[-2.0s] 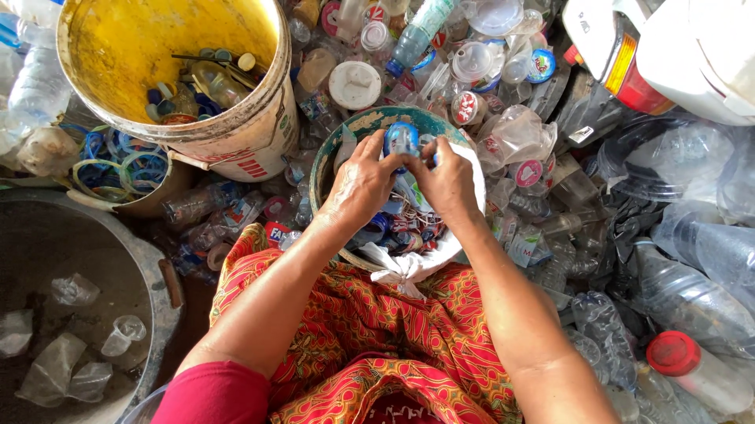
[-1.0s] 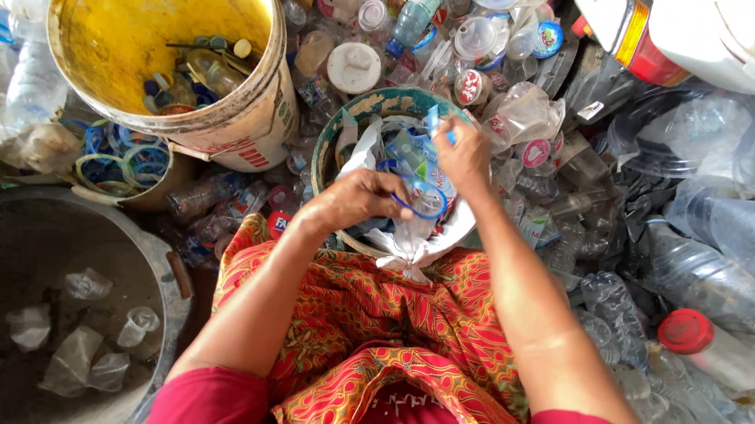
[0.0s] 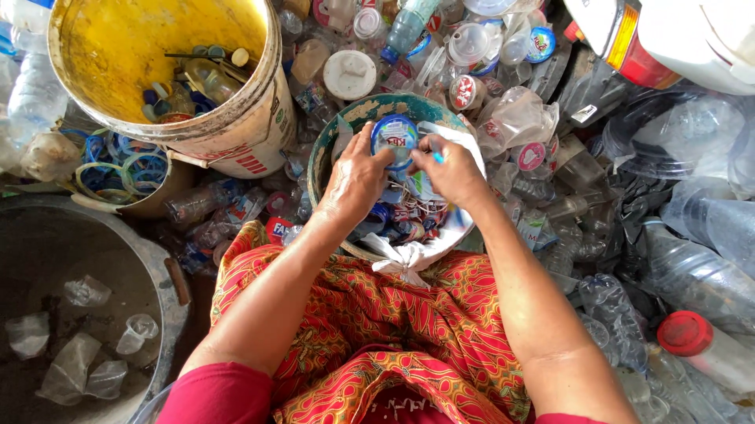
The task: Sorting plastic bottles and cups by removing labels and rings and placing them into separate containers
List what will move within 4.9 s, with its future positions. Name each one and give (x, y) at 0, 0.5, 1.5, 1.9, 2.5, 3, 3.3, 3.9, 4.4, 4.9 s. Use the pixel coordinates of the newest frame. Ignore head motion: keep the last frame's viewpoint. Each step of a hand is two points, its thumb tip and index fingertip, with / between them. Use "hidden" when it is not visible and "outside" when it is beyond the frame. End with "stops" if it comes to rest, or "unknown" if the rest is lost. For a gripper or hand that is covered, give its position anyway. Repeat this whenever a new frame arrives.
clear plastic cup: (395, 148) (394, 163) (397, 184) (381, 176) (387, 146) (398, 157) (384, 173) (373, 173) (377, 185) (378, 185)
blue plastic cup rim: (394, 139) (393, 158) (396, 180) (380, 152) (401, 133) (406, 139) (389, 140) (379, 139) (382, 149) (388, 153)
blue utility knife: (438, 158) hidden hidden (447, 191) (439, 176) (447, 173) (442, 191) hidden hidden hidden
printed blue cup seal film: (394, 135) (399, 158) (433, 115) hidden hidden hidden hidden hidden hidden hidden
left hand: (381, 169)/(389, 161) (391, 182)/(388, 175) (392, 204)/(395, 192) (382, 161)/(377, 153) (385, 173)/(382, 154) (393, 167)/(370, 135) (385, 151)/(382, 143) (375, 152)/(377, 146) (380, 165)/(383, 160) (384, 170)/(386, 161)
right hand: (410, 155)/(415, 158) (428, 166)/(412, 152) (445, 128)/(446, 126) (420, 162)/(423, 158) (415, 146)/(415, 153) (420, 139)/(422, 141) (456, 120)/(438, 133) (403, 162)/(390, 126) (414, 170)/(393, 135) (407, 172)/(394, 141)

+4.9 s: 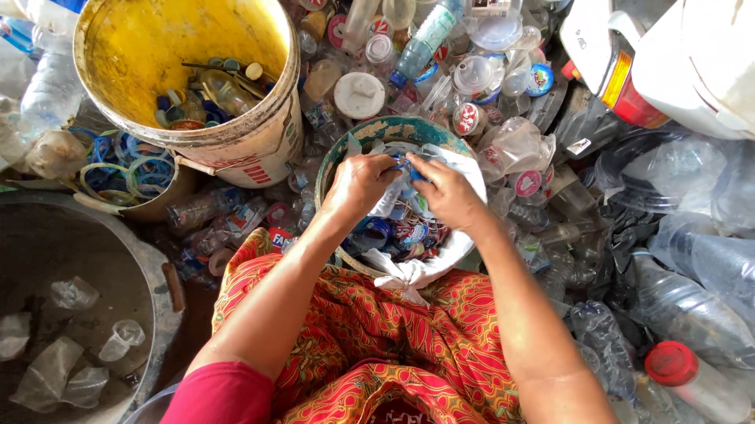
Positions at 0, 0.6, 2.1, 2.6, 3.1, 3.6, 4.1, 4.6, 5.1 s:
clear plastic cup: (387, 192) (389, 182) (391, 151) (381, 150) (383, 153) (374, 150) (367, 143) (369, 153) (374, 154)
blue plastic cup rim: (399, 161) (398, 151) (390, 130) (380, 133) (381, 136) (370, 134) (364, 132) (366, 140) (376, 137)
left hand: (394, 178)/(396, 169) (395, 168)/(397, 158) (395, 157)/(395, 138) (385, 152)/(380, 155) (378, 154)/(374, 155) (383, 175)/(372, 157) (375, 156)/(374, 165) (377, 152)/(372, 159) (378, 169)/(375, 156)
right hand: (417, 181)/(405, 151) (411, 162)/(405, 146) (416, 153)/(412, 126) (391, 170)/(390, 141) (397, 162)/(399, 141) (397, 159)/(393, 140) (392, 162)/(385, 139) (400, 169)/(391, 148) (403, 155)/(396, 133)

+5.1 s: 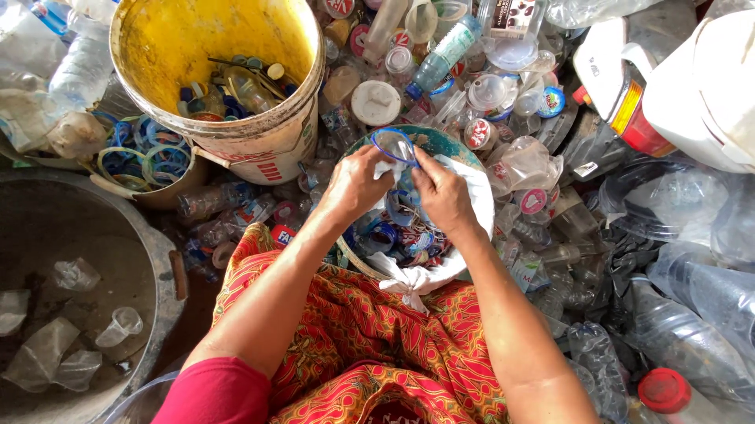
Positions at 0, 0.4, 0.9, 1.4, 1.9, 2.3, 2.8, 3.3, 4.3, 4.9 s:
clear plastic cup: (390, 163) (391, 154) (401, 177) (399, 168) (393, 145) (393, 150) (404, 149) (390, 142) (193, 156) (130, 209)
blue plastic cup rim: (394, 146) (388, 138) (403, 150) (401, 145) (393, 134) (393, 138) (409, 137) (389, 131) (187, 142) (115, 193)
left hand: (393, 176)/(391, 164) (393, 160)/(396, 158) (398, 171)/(404, 167) (390, 171)/(396, 159) (393, 153)/(399, 148) (400, 158)/(405, 154) (404, 164)/(409, 160) (398, 158)/(398, 157) (204, 167)/(193, 167) (156, 211)/(120, 210)
right hand: (419, 166)/(414, 144) (409, 175)/(420, 135) (424, 165)/(415, 145) (415, 168)/(420, 143) (402, 176)/(407, 144) (407, 170)/(407, 140) (426, 166)/(420, 146) (410, 177)/(414, 140) (215, 187)/(190, 164) (147, 228)/(112, 207)

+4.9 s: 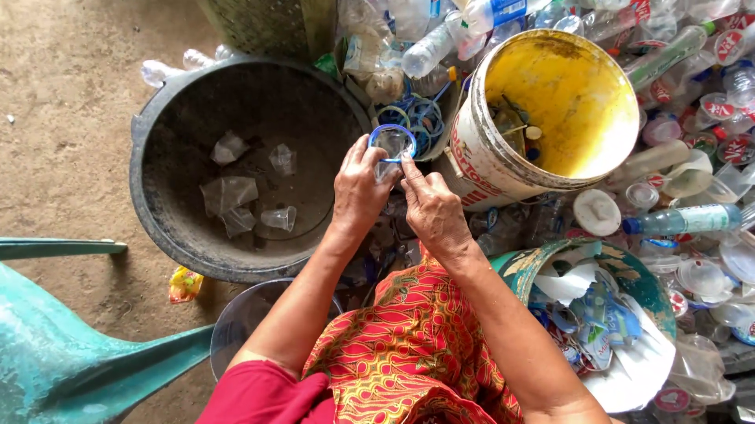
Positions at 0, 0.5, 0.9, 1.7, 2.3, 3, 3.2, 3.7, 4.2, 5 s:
clear plastic cup: (389, 159) (378, 166) (332, 176) (364, 184) (370, 191) (375, 185) (377, 193) (374, 194) (373, 202) (236, 214)
blue plastic cup rim: (392, 143) (372, 119) (303, 126) (347, 119) (362, 142) (366, 165) (372, 171) (371, 172) (407, 142) hidden
blue utility knife: hidden hidden hidden (395, 140) (397, 186) (406, 220) (408, 216) hidden hidden (427, 158)
left hand: (400, 172)/(386, 155) (385, 148)/(376, 149) (311, 160)/(308, 156) (351, 153)/(353, 147) (369, 168)/(366, 139) (365, 183)/(361, 159) (364, 178)/(360, 170) (364, 177)/(361, 176) (365, 181)/(366, 186) (330, 207)/(325, 194)
right hand: (403, 184)/(401, 155) (392, 147)/(387, 113) (436, 126)/(433, 112) (372, 99)/(371, 97) (398, 165)/(385, 163) (390, 172)/(377, 187) (393, 166)/(380, 184) (377, 180)/(373, 157) (399, 163)/(397, 151) (412, 135)/(411, 145)

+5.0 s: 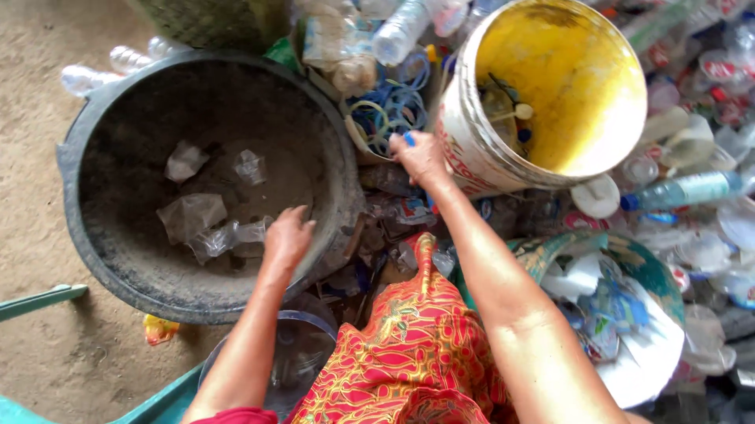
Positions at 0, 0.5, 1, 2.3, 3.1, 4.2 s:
blue utility knife: (416, 163) (564, 225) (622, 183) (397, 159) (399, 188) (492, 243)
white bucket with yellow interior: (543, 97) (543, 97) (551, 113) (551, 120) stops
small beige bucket of plastic rings: (387, 108) (387, 108) (387, 108) (366, 107) (372, 124) (399, 134)
clear Aqua water bottle: hidden hidden hidden (374, 180) (374, 180) (425, 200)
left hand: (313, 225)/(307, 210) (387, 254)/(388, 244) (495, 83)/(453, 67) (358, 240)/(356, 244) (366, 198)/(369, 196) (429, 213)/(416, 204)
right hand: (397, 139)/(397, 149) (540, 196)/(544, 205) (613, 152)/(617, 142) (398, 161)/(390, 156) (404, 191)/(402, 191) (474, 222)/(475, 208)

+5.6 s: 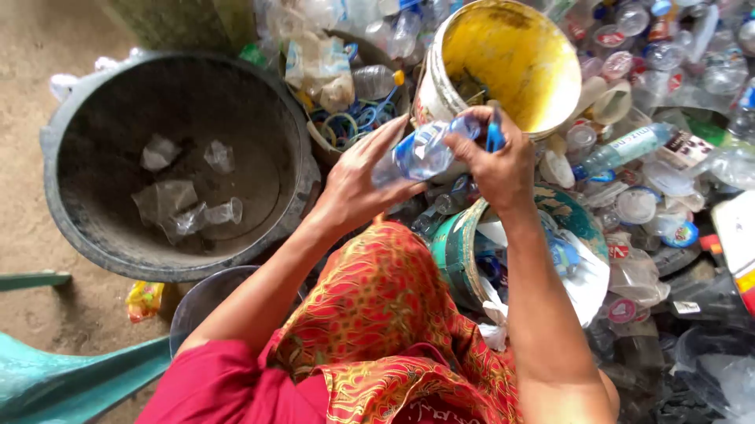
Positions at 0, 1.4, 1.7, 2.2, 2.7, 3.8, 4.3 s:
blue utility knife: (494, 134) (537, 239) (549, 257) (538, 267) (546, 254) (567, 237) (645, 281)
clear Aqua water bottle: (425, 151) (500, 221) (503, 239) (519, 241) (479, 171) (522, 243) (591, 269)
blue Aqua bottle label: (422, 151) (502, 214) (502, 226) (516, 219) (524, 248) hidden hidden
left hand: (421, 188)/(405, 118) (527, 174)/(520, 163) (538, 182)/(534, 178) (528, 165)/(528, 172) (491, 123)/(482, 115) (516, 234)/(524, 196) (577, 308)/(599, 284)
right hand: (446, 140)/(467, 118) (511, 223)/(532, 213) (534, 233)/(539, 234) (537, 244)/(514, 251) (531, 273)/(523, 260) (506, 229)/(531, 212) (592, 274)/(629, 266)

